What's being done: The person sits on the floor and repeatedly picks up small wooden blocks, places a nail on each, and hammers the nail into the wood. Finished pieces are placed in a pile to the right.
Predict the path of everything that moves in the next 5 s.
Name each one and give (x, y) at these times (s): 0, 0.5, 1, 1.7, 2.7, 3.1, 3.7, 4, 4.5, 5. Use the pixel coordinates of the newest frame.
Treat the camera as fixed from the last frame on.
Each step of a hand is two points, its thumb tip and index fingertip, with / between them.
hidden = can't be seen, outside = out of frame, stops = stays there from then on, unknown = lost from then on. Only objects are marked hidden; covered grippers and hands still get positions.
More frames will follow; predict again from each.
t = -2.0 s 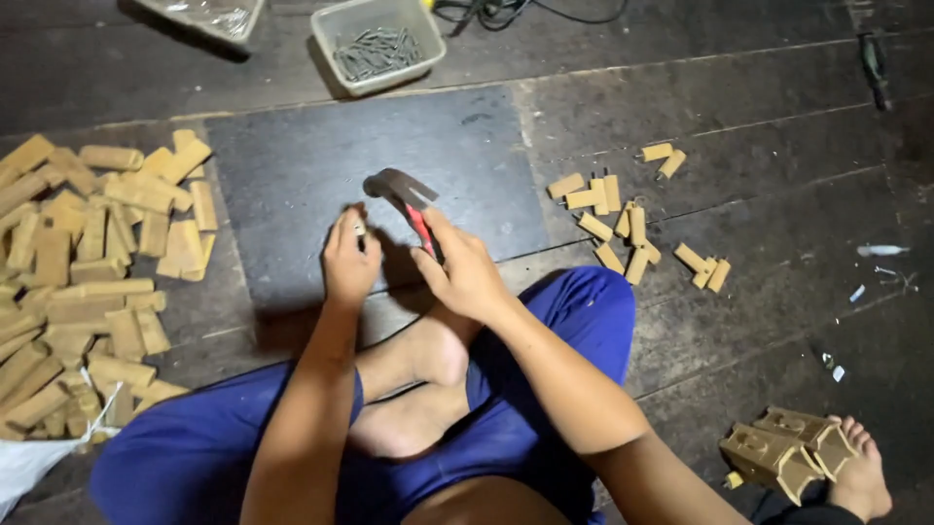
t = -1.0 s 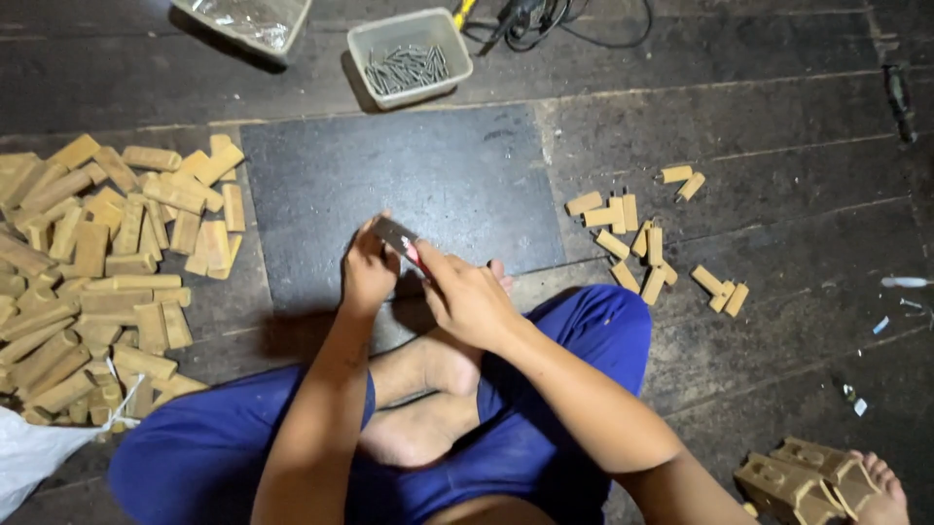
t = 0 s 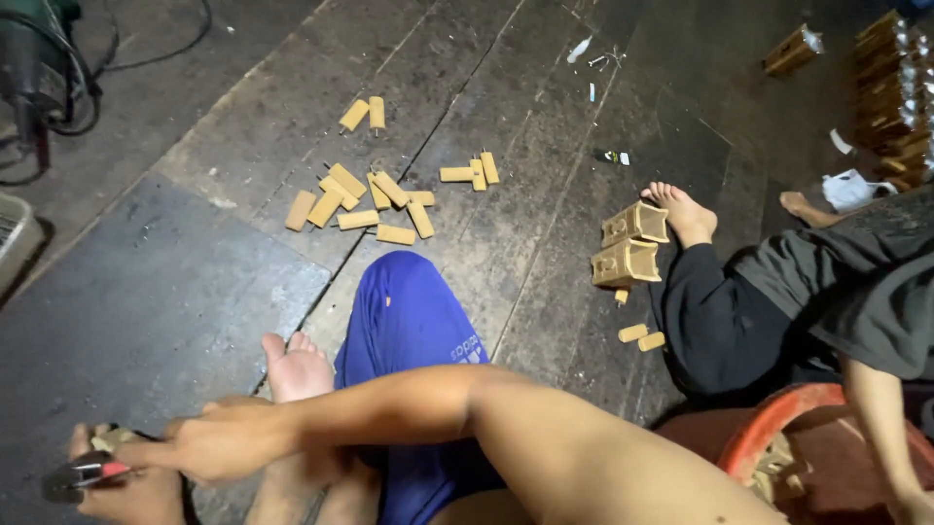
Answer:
claw hammer with red and black handle: (114, 470) (66, 486) (99, 423) (141, 433) (158, 433) (158, 429) (155, 412) (173, 372) (180, 376) (180, 376)
small wooden block: (111, 440) (110, 441) (130, 436) (152, 431) (133, 434) (163, 427) (132, 430) (97, 441) (274, 235) (364, 176)
left hand: (112, 436)/(85, 427) (108, 441)/(87, 431) (167, 409)/(126, 415) (141, 428)/(95, 415) (124, 433)/(116, 432) (154, 426)/(108, 418) (133, 435)/(83, 423) (101, 436)/(34, 459) (168, 394)/(101, 387) outside
right hand: (186, 457)/(108, 457) (161, 484)/(77, 468) (126, 443)/(84, 424) (181, 450)/(120, 438) (171, 469)/(169, 451) (186, 455)/(139, 443) (183, 435)/(152, 424) (167, 414)/(163, 394) (266, 267)/(240, 241) (155, 317)/(123, 297)

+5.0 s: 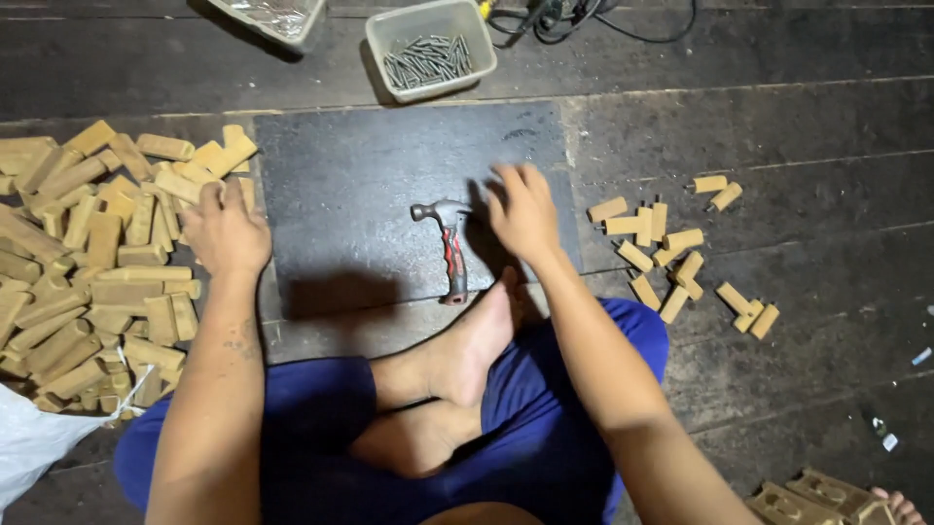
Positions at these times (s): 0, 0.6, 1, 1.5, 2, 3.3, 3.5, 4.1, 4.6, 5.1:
small wooden block: hidden (288, 205) (330, 207) (354, 215) (359, 214) (375, 246) (376, 243) (387, 242) (386, 242) hidden
metal nail: hidden hidden hidden (465, 88) (427, 235) (415, 243) (417, 228) (395, 227) (386, 236) hidden
left hand: (257, 214)/(235, 181) (308, 230)/(279, 191) (344, 211)/(314, 177) (369, 217)/(346, 191) (390, 235)/(368, 198) (384, 240)/(374, 222) (391, 241)/(374, 220) (402, 247)/(387, 228) (391, 247)/(383, 228) (392, 250)/(386, 233)
right hand: (491, 196)/(494, 168) (431, 63)/(431, 50) (441, 60)/(428, 46) (473, 79)/(471, 69) (436, 233)/(436, 215) (416, 245)/(434, 221) (412, 233)/(428, 214) (392, 233)/(399, 207) (388, 241)/(391, 222) (384, 242)/(379, 240)

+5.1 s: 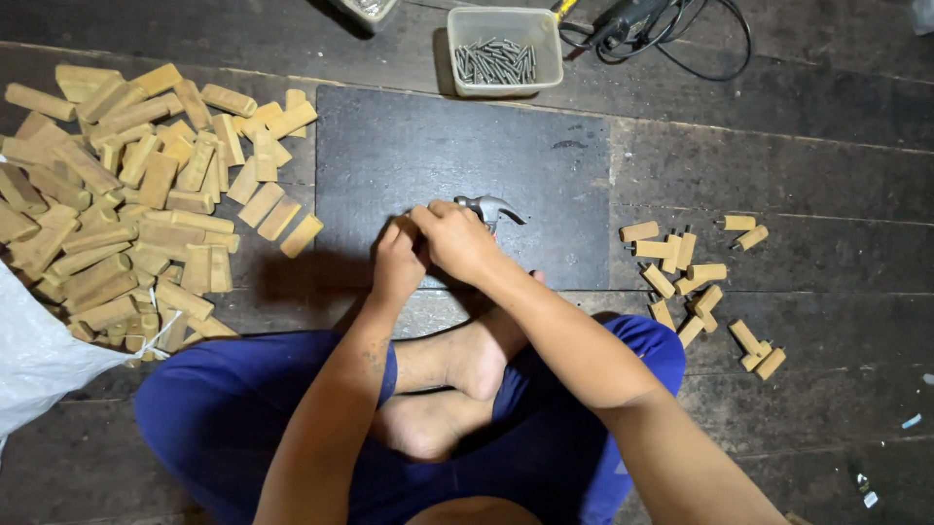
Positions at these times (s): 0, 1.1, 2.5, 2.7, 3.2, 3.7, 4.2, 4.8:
claw hammer with red and black handle: (486, 233) (486, 233) (456, 256) (460, 258) (467, 265) (479, 266) (496, 275) (467, 257)
right hand: (426, 229)/(422, 227) (425, 237)/(441, 222) (462, 290)/(451, 249) (457, 291)/(445, 251) (465, 291)/(462, 246) (478, 295)/(477, 251) (491, 302)/(501, 261) (461, 283)/(461, 238)

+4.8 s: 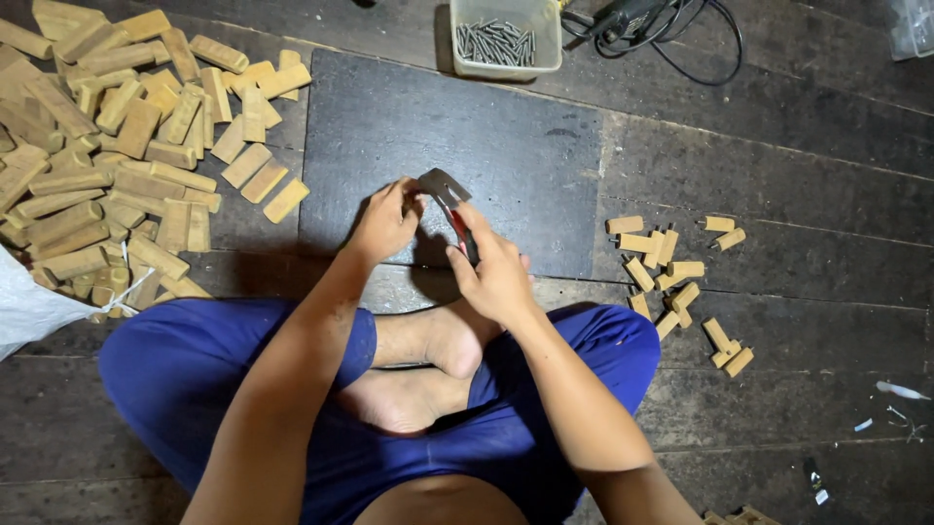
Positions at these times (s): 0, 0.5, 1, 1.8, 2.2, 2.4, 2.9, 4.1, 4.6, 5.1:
claw hammer with red and black handle: (458, 223) (449, 223) (451, 221) (454, 222) (481, 216) (471, 217) (465, 225) stops
left hand: (420, 203)/(421, 190) (433, 203)/(428, 203) (418, 216)/(425, 211) (424, 208)/(425, 202) (422, 206)/(423, 189) (422, 201)/(425, 193) (421, 211)/(420, 200) (521, 229)/(508, 186) (291, 200)/(268, 170) (268, 186)/(265, 182)
right hand: (451, 250)/(454, 204) (448, 259)/(439, 207) (454, 256)/(441, 205) (458, 262)/(447, 210) (461, 245)/(480, 207) (462, 254)/(461, 224) (459, 257)/(459, 242) (600, 239)/(609, 219) (588, 139)/(604, 111) (475, 48)/(467, 43)

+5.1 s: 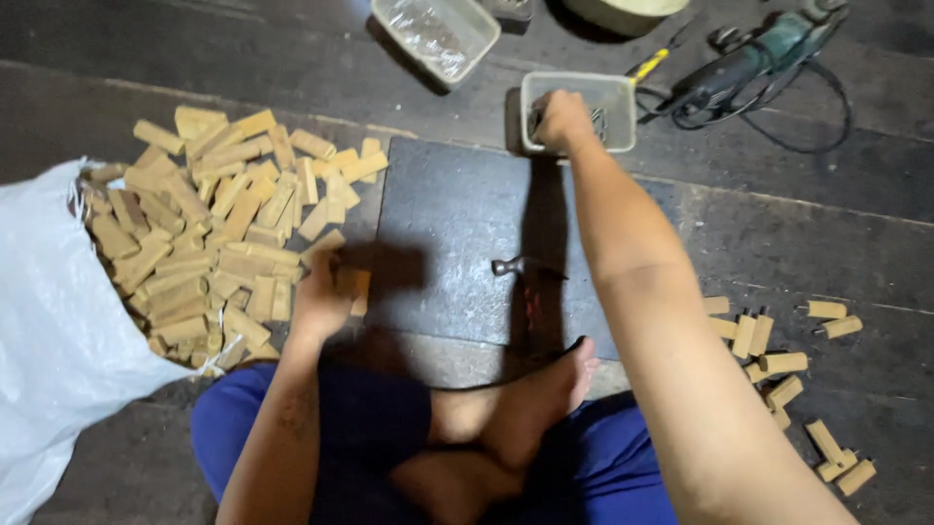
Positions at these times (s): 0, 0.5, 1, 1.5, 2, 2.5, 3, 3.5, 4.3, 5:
claw hammer with red and black handle: (530, 300) (530, 300) (530, 300) (530, 300) (530, 300) (530, 300) (554, 315) (541, 342) (566, 345) (537, 339)
small wooden block: (336, 267) (443, 274) (495, 307) (499, 312) (504, 317) (503, 318) (497, 322) (494, 315) stops
metal nail: hidden (562, 209) (516, 300) (502, 302) (504, 306) (505, 310) (500, 310) (498, 304) hidden hidden
left hand: (343, 273)/(341, 266) (453, 293)/(423, 242) (498, 310)/(495, 298) (497, 311)/(503, 294) (503, 319)/(509, 296) (500, 313)/(505, 311) (504, 309)/(505, 306) (501, 310)/(505, 308) (503, 319)/(503, 301) (499, 309)/(501, 298)
right hand: (546, 133)/(538, 127) (558, 212)/(560, 199) (519, 303)/(525, 292) (506, 296)/(513, 293) (507, 311)/(512, 320) (502, 319)/(508, 298) (540, 345)/(546, 327) (540, 381)/(538, 332) (561, 388)/(562, 338) (530, 383)/(534, 328)

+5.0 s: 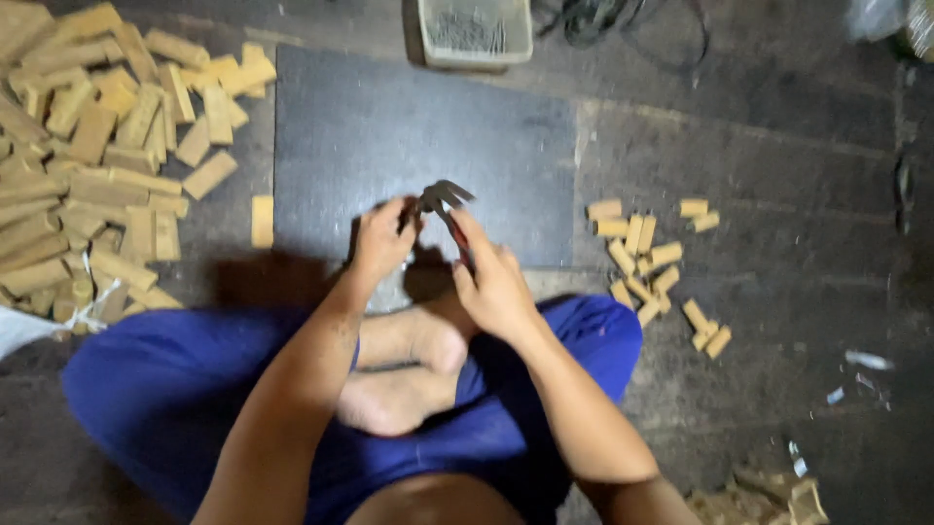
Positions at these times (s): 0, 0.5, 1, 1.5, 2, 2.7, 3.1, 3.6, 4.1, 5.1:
claw hammer with red and black handle: (457, 230) (455, 226) (473, 217) (458, 227) (477, 214) (453, 228) stops
small wooden block: (412, 214) (414, 217) (413, 213) (410, 212) (411, 206) (577, 213) (688, 271) stops
small wooden block: (261, 220) (261, 220) (261, 220) (261, 220) (261, 220) (261, 220) (267, 218) (313, 181) (355, 185) (403, 214)
metal nail: hidden hidden hidden hidden hidden hidden hidden hidden (473, 23) (407, 206)
left hand: (418, 215)/(418, 203) (423, 221)/(418, 203) (421, 223)/(417, 205) (426, 223)/(414, 207) (425, 218)/(419, 196) (405, 212)/(388, 182) (288, 237)/(270, 203) (331, 191)/(313, 176) (377, 202)/(358, 174) (411, 226)/(406, 201)
right hand: (453, 264)/(451, 209) (454, 264)/(447, 217) (463, 247)/(466, 233) (460, 259)/(461, 246) (475, 240)/(490, 194) (575, 223)/(584, 195) (618, 212)/(649, 190) (436, 41)/(433, 28) (479, 24)/(483, 34) (412, 202)/(413, 203)

